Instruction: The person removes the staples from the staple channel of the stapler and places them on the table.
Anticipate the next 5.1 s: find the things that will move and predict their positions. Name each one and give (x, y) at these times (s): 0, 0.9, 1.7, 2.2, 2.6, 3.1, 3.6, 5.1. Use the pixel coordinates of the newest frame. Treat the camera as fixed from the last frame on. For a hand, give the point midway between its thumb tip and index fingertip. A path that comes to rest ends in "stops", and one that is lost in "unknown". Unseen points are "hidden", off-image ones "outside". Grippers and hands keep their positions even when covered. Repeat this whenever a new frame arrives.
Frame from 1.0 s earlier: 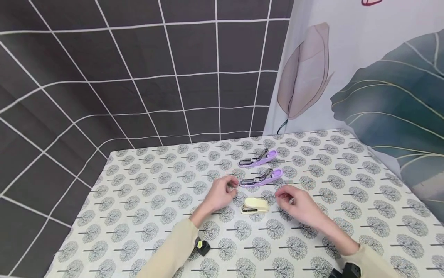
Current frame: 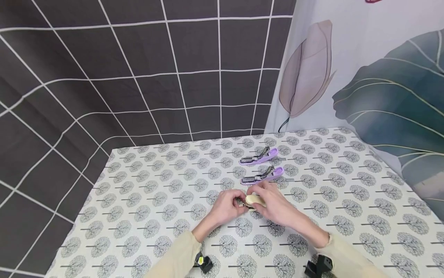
pale yellow stapler: (255, 202) (254, 202) (260, 203) (264, 204) (266, 204) (267, 204) (267, 203) (272, 198)
right hand: (254, 203) (256, 200) (272, 199) (279, 199) (283, 200) (288, 201) (290, 191) (255, 208)

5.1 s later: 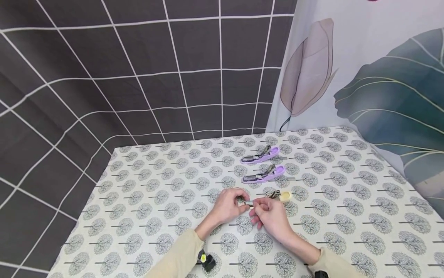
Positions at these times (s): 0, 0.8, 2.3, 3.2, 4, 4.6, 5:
strip of metal staples: hidden hidden (261, 199) (275, 192) (287, 190) (297, 192) (301, 195)
right hand: (256, 206) (254, 206) (259, 202) (277, 195) (294, 189) (305, 190) (308, 193)

